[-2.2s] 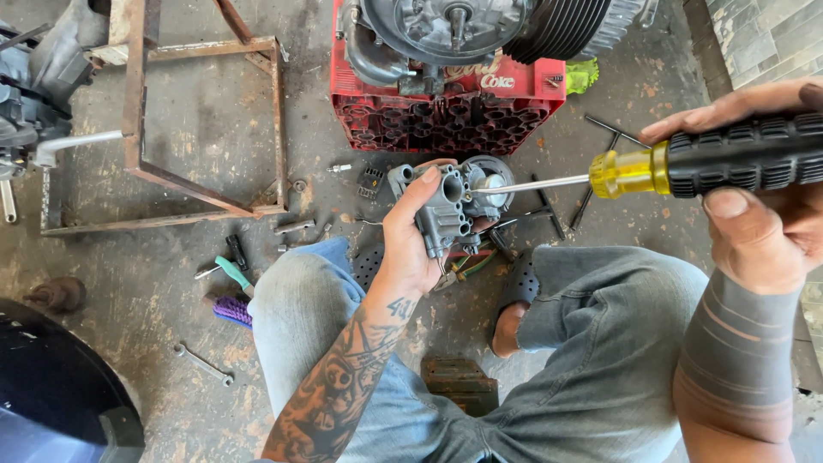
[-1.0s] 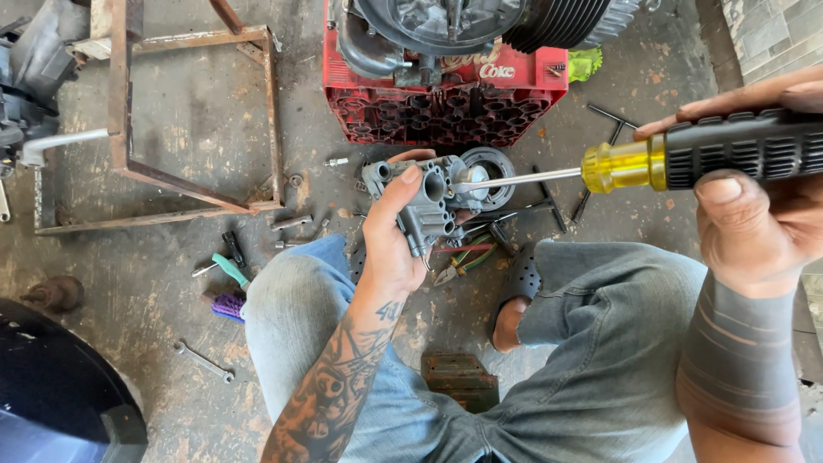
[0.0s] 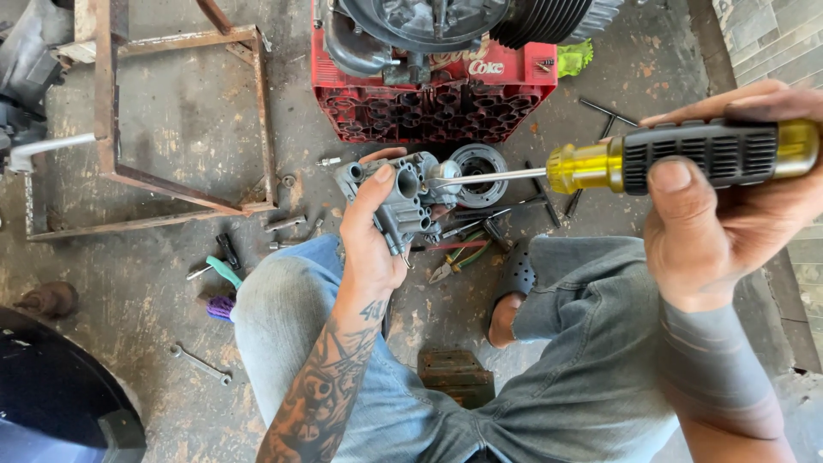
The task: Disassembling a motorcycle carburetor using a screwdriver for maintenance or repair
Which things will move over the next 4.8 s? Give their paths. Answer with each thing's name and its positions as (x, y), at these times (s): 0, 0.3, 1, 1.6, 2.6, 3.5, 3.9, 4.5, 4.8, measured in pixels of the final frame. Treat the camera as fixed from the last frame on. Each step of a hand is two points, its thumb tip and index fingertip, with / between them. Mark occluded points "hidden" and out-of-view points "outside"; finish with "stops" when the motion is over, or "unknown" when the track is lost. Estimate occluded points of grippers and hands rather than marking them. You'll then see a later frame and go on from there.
grey metal carburetor: (400, 197) (408, 198) (418, 187) (322, 210) (311, 204) (318, 213) (382, 186) (443, 186) (446, 195)
yellow and black screwdriver: (610, 166) (595, 154) (632, 104) (448, 296) (479, 306) stops
small brass carburetor jet: (541, 67) (541, 67) (541, 67) hidden hidden (544, 68) (524, 75) (517, 172) (484, 172)
left hand: (383, 176)/(398, 150) (376, 171)/(410, 154) (365, 152)/(415, 142) (292, 190)/(324, 172) (273, 176)/(327, 166) (277, 188)/(326, 179) (335, 157)/(362, 153) (398, 153)/(443, 139) (412, 156)/(448, 131)
right hand: (673, 155)/(754, 107) (670, 131)/(765, 80) (726, 45)/(710, 30) (433, 309)/(418, 287) (516, 122)/(516, 116) (547, 73)/(551, 69) (536, 79)/(539, 60) (553, 187)/(556, 165) (525, 160)/(516, 166)

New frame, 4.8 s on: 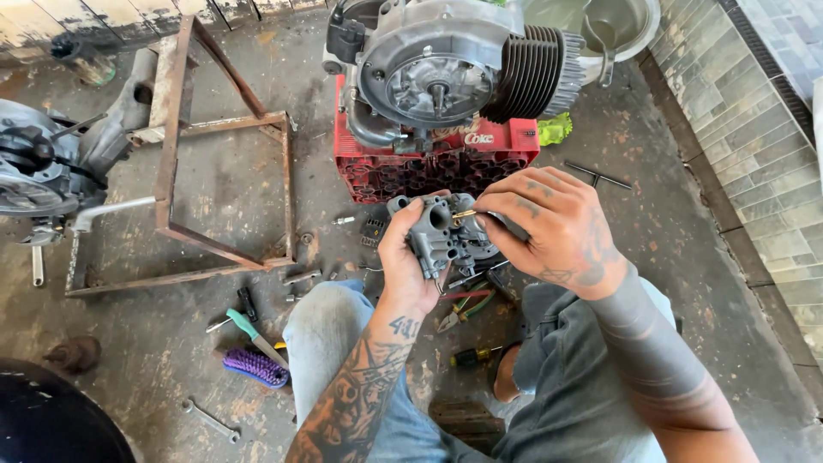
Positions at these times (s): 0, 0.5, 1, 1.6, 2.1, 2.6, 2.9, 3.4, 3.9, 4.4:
grey metal carburetor: (440, 231) (446, 236) (450, 234) (454, 237) (422, 240) (412, 236) (412, 230) (457, 247) (472, 249) (468, 246)
yellow and black screwdriver: (481, 355) (481, 355) (481, 355) (481, 355) (481, 355) (494, 339) (519, 218) (648, 172) (593, 182) (589, 181)
left hand: (414, 203)/(441, 187) (426, 209)/(448, 192) (432, 203)/(454, 187) (425, 206)/(447, 200) (396, 216)/(406, 212) (375, 212)/(396, 205) (371, 200)/(390, 196) (425, 222)/(448, 223) (438, 222)/(457, 223) (433, 220)/(456, 226)
right hand: (485, 202)/(480, 206) (480, 207)/(477, 211) (480, 207)/(478, 209) (490, 205)/(488, 202) (519, 342)/(515, 327) (502, 346)/(486, 320) (512, 245)/(516, 209) (640, 161)/(689, 126) (584, 187)/(627, 118) (580, 182)/(637, 122)

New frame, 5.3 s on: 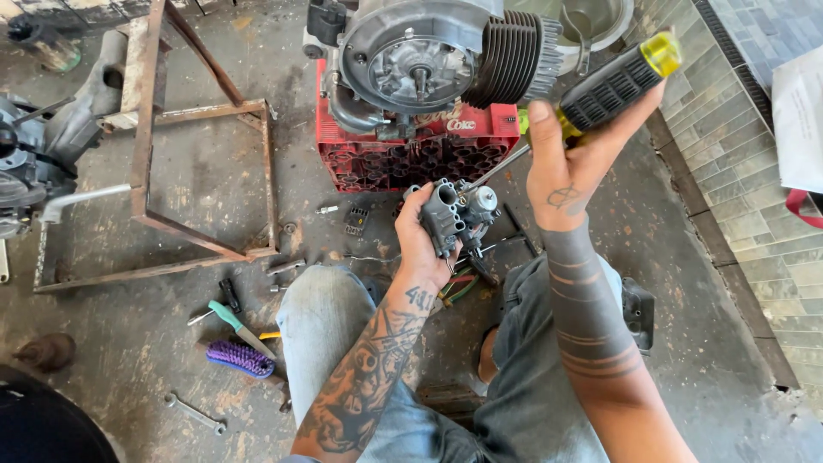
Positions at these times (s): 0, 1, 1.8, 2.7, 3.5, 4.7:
yellow and black screwdriver: (563, 125) (556, 142) (578, 157) (505, 173) (510, 167) (453, 174)
right hand: (541, 106)/(657, 61) (648, 97)/(645, 18) (468, 150)/(531, 126) (498, 138)/(520, 106) (528, 143)/(504, 82) (478, 141)/(520, 115)

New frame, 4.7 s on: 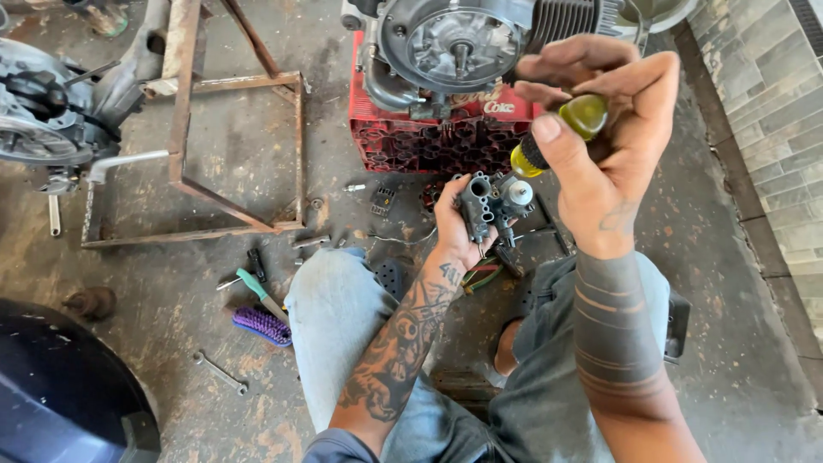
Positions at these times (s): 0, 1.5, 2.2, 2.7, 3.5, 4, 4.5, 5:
yellow and black screwdriver: (534, 154) (545, 159) (548, 153) (572, 151) (583, 169) (597, 167) (573, 153) (548, 163)
right hand: (538, 120)/(591, 91) (544, 117)/(620, 97) (579, 123)/(597, 91) (654, 100)/(669, 70) (702, 122)/(678, 120) (746, 91)/(718, 94) (682, 111)/(680, 43) (595, 137)/(668, 77)

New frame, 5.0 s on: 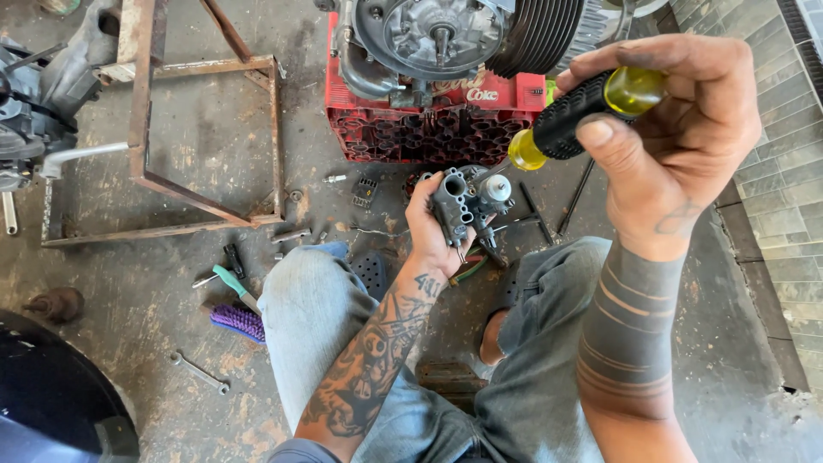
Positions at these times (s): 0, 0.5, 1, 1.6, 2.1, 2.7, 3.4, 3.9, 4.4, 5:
yellow and black screwdriver: (532, 147) (547, 156) (543, 151) (569, 162) (556, 158) (555, 167) (562, 165) (566, 164) (557, 162) (566, 165)
right hand: (580, 119)/(654, 55) (572, 115)/(626, 68) (573, 158)/(637, 48) (649, 158)/(713, 83) (627, 155)/(678, 74) (631, 169)/(695, 103) (646, 163)/(708, 92) (653, 159)/(717, 82) (613, 163)/(698, 85) (582, 122)/(684, 83)

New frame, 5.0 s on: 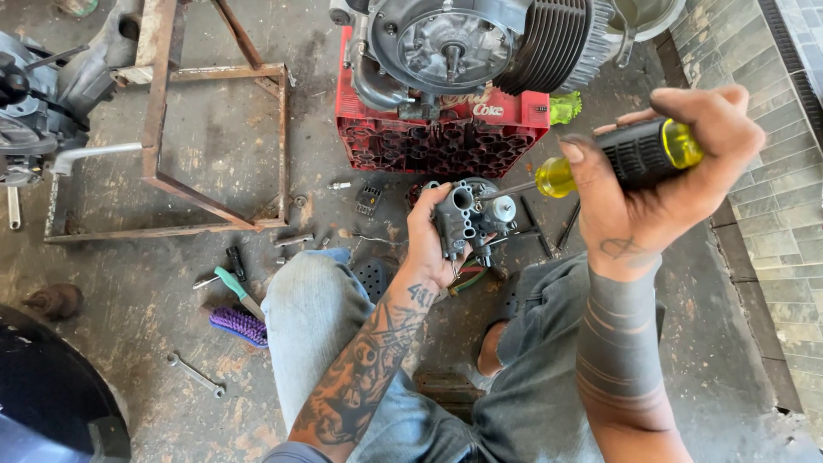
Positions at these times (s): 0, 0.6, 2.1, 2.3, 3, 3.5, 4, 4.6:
grey metal carburetor: (471, 216) (466, 213) (457, 210) (461, 212) (478, 228) (466, 246) (470, 250) (476, 253)
yellow and black screwdriver: (562, 175) (573, 167) (786, 124) outside (665, 297) (679, 294) (695, 291) (718, 290)
left hand: (441, 187)/(463, 193) (434, 183)/(456, 189) (421, 176)/(459, 172) (444, 195)/(467, 170) (464, 234)/(480, 177) (453, 253)/(482, 197) (460, 251)/(491, 189) (475, 255)/(497, 210)
right hand: (578, 136)/(671, 103) (618, 179)/(720, 68) outside outside (664, 331)/(661, 264) (695, 329)/(683, 265) (732, 337)/(675, 276) (756, 319)/(686, 285)

